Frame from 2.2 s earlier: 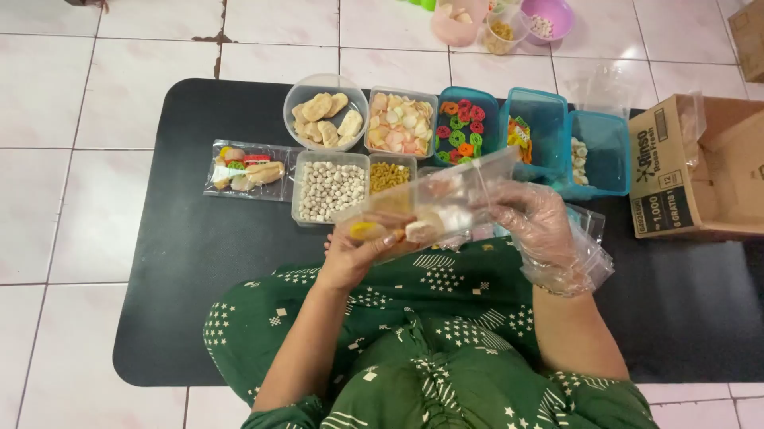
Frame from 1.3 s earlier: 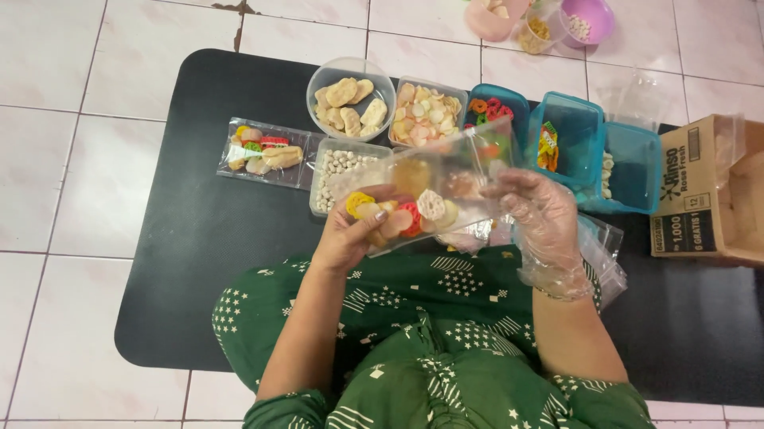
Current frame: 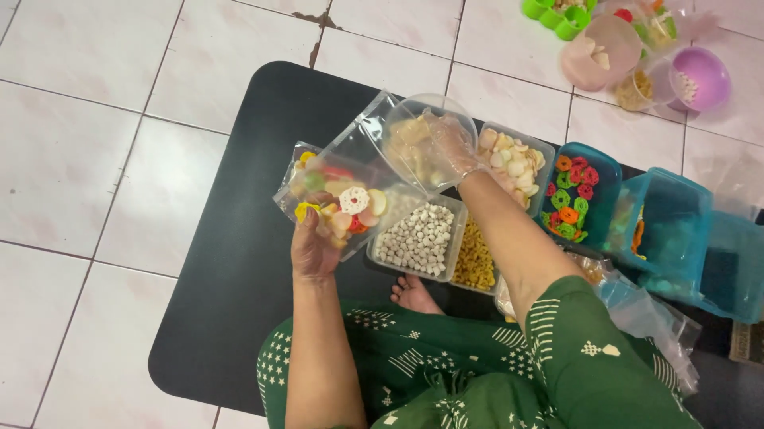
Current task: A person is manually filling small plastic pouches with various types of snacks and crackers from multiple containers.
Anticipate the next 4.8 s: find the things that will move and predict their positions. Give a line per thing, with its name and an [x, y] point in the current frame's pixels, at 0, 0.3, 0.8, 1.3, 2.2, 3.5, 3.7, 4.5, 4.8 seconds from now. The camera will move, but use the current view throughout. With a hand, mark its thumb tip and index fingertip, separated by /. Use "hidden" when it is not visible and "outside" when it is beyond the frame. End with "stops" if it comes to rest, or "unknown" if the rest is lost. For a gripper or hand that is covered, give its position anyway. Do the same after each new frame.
clear plastic pouch of mixed crackers with a white ring cracker: [349, 179] [351, 179] [355, 182] [368, 190] [381, 204] [389, 216] [388, 213] [385, 210] [390, 215]
large oblong beige cracker: hidden hidden hidden [503, 147] [480, 185] [411, 213] [403, 207] [397, 196] [400, 204]
left hand: [308, 209]/[323, 195] [307, 208]/[322, 197] [308, 208]/[322, 197] [324, 209]/[339, 202] [335, 221]/[350, 212] [371, 224]/[368, 210] [372, 227]/[366, 213] [366, 218]/[364, 204] [377, 224]/[370, 213]
right hand: [421, 108]/[428, 122] [428, 148]/[426, 132] [416, 136]/[415, 138] [511, 150]/[525, 138] [493, 186]/[501, 177] [440, 216]/[431, 202] [433, 216]/[428, 204] [435, 203]/[435, 187] [433, 207]/[434, 202]

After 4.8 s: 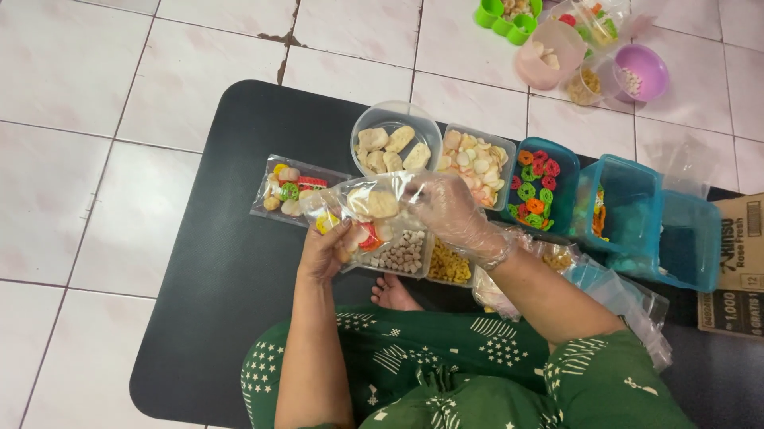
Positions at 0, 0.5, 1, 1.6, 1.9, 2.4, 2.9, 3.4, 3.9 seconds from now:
clear plastic pouch of mixed crackers with a white ring cracker: [363, 211] [367, 211] [371, 214] [375, 213] [381, 218] [381, 220] [381, 220] [378, 218] [394, 212]
large oblong beige cracker: [372, 201] [373, 203] [373, 204] [389, 201] [397, 207] [395, 203] [387, 205] [380, 205] [395, 204]
left hand: [351, 221]/[344, 212] [355, 224]/[347, 215] [367, 221]/[359, 214] [362, 217]/[356, 213] [369, 231]/[363, 217] [374, 237]/[368, 217] [378, 239]/[372, 215] [374, 234]/[366, 214] [363, 226]/[365, 211]
right hand: [403, 200]/[403, 194] [397, 206]/[403, 198] [397, 202]/[396, 194] [425, 209]/[426, 208] [431, 215]/[423, 211] [422, 206]/[426, 202] [415, 207]/[413, 200] [412, 203]/[404, 201] [453, 182]/[444, 174]

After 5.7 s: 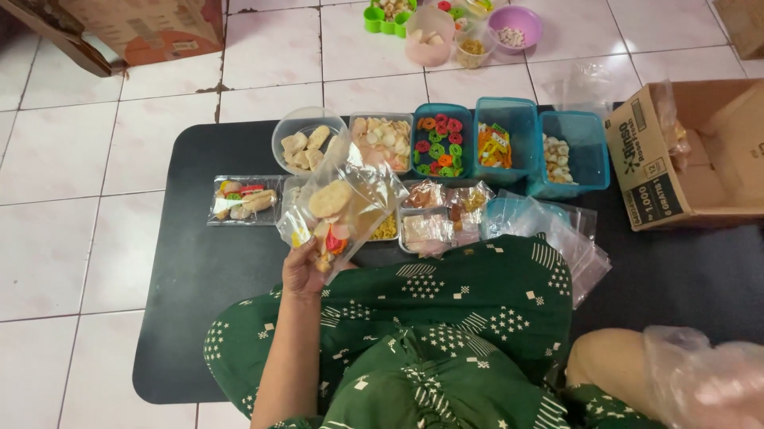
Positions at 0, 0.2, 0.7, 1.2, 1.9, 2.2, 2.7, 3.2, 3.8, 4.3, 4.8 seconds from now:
clear plastic pouch of mixed crackers with a white ring cracker: [339, 205] [343, 208] [346, 205] [321, 184] [329, 174] [353, 184] [360, 193] [369, 196] [359, 200] [364, 200] [364, 204]
large oblong beige cracker: [330, 199] [332, 201] [335, 197] [310, 176] [323, 174] [348, 178] [371, 190] [372, 194] [358, 195] [362, 190] [358, 197]
left hand: [313, 239]/[314, 224] [316, 243]/[316, 223] [316, 235]/[315, 216] [294, 218]/[299, 199] [303, 202]/[304, 187] [321, 201]/[325, 187] [343, 212]/[346, 194] [354, 214]/[351, 199] [359, 216]/[352, 200] [354, 217]/[352, 200] [354, 213]/[356, 208]
right hand: [721, 338]/[738, 338] [713, 375]/[726, 374] [707, 390]/[719, 383] [560, 206]/[569, 195] [448, 204]/[449, 197] [395, 145]/[392, 144] [384, 179]/[385, 167] [387, 193]/[390, 185] [374, 196]/[375, 186] [389, 196]/[389, 194] [378, 195]/[382, 194]

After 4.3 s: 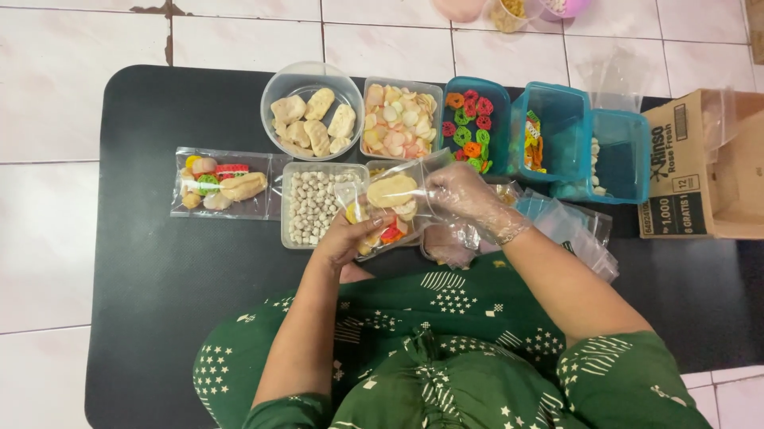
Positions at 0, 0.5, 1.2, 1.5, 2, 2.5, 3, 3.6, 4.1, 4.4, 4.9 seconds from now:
clear plastic pouch of mixed crackers with a white ring cracker: [393, 203] [392, 207] [391, 196] [401, 181] [395, 173] [387, 165] [385, 177] [374, 168] [384, 176] [394, 183] [406, 183]
large oblong beige cracker: [392, 191] [385, 197] [387, 185] [393, 170] [381, 163] [371, 161] [381, 172] [357, 159] [373, 172] [382, 177] [399, 184]
left hand: [383, 225]/[377, 201] [378, 215]/[375, 206] [365, 208]/[363, 204] [371, 206]/[370, 204] [366, 204]/[364, 193] [356, 203]/[353, 192] [356, 213]/[351, 194] [344, 204]/[338, 180] [354, 211]/[346, 184] [359, 213]/[353, 187] [373, 217]/[368, 192]
right hand: [423, 200]/[423, 197] [415, 203]/[418, 200] [426, 198]/[431, 197] [438, 180]/[445, 187] [520, 148]/[509, 160] [567, 142]/[567, 138] [566, 136]/[585, 110] [513, 203]/[513, 199] [474, 204]/[473, 200] [475, 196]/[476, 194] [474, 161]/[470, 163]

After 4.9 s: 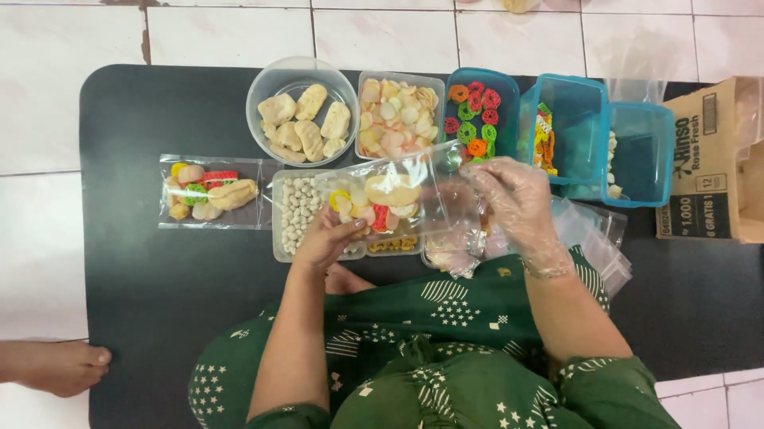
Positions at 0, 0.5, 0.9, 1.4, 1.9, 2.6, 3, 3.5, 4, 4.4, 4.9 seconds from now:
clear plastic pouch of mixed crackers with a white ring cracker: [400, 193] [399, 199] [392, 201] [385, 187] [281, 143] [269, 143] [256, 135] [333, 158] [349, 175] stops
large oblong beige cracker: [393, 189] [396, 193] [387, 189] [375, 176] [271, 151] [256, 149] [235, 140] [315, 158] [337, 165] [346, 167] [337, 166]
left hand: [365, 225]/[360, 197] [365, 229]/[363, 209] [368, 231]/[363, 205] [351, 223]/[345, 198] [273, 203]/[260, 179] [259, 205]/[253, 180] [245, 205]/[240, 179] [302, 213]/[302, 188] [318, 218]/[316, 196] [322, 218]/[317, 198] [316, 220]/[315, 197]
right hand: [473, 176]/[469, 177] [436, 198]/[427, 193] [422, 206]/[411, 200] [469, 179]/[459, 162] [423, 233]/[424, 232] [590, 242]/[615, 222] [606, 237]/[618, 236] [589, 241]/[598, 242] [589, 240]/[596, 242] [599, 235]/[605, 239] [599, 224]/[602, 223]

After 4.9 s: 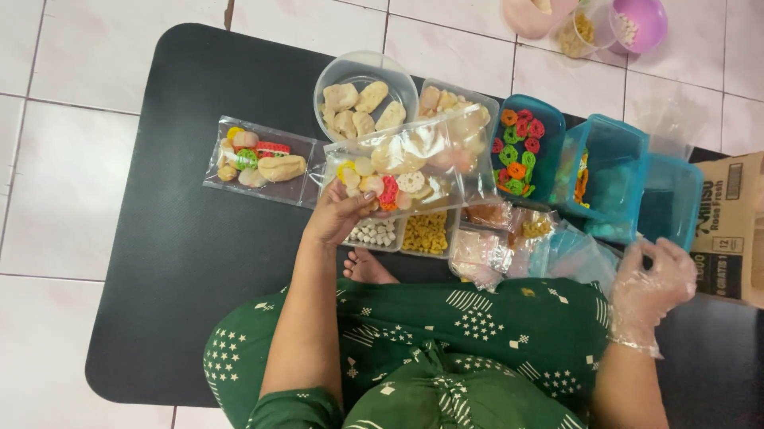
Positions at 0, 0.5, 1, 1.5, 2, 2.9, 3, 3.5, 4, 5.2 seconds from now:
clear plastic pouch of mixed crackers with a white ring cracker: [409, 163] [404, 159] [414, 155] [376, 147] [356, 146] [368, 150] [365, 150] [369, 141] [374, 142] [311, 152]
large oblong beige cracker: [400, 153] [402, 152] [399, 150] [358, 146] [336, 141] [352, 148] [351, 149] [358, 141] [363, 145] [299, 144]
left hand: [370, 198]/[372, 178] [377, 201]/[373, 172] [368, 200]/[366, 179] [337, 197]/[337, 168] [325, 192]/[322, 151] [340, 195]/[344, 170] [342, 195]/[345, 167] [347, 191]/[347, 161] [348, 195]/[350, 169] [283, 166]/[246, 161]
right hand: [634, 250]/[637, 249] [514, 196]/[516, 201] [515, 201]/[517, 202] [565, 173]/[564, 179] [649, 163]/[650, 168] [578, 192]/[579, 191] [573, 193]/[578, 191] [555, 197]/[582, 175] [556, 201]/[582, 176] [378, 157]/[386, 147]

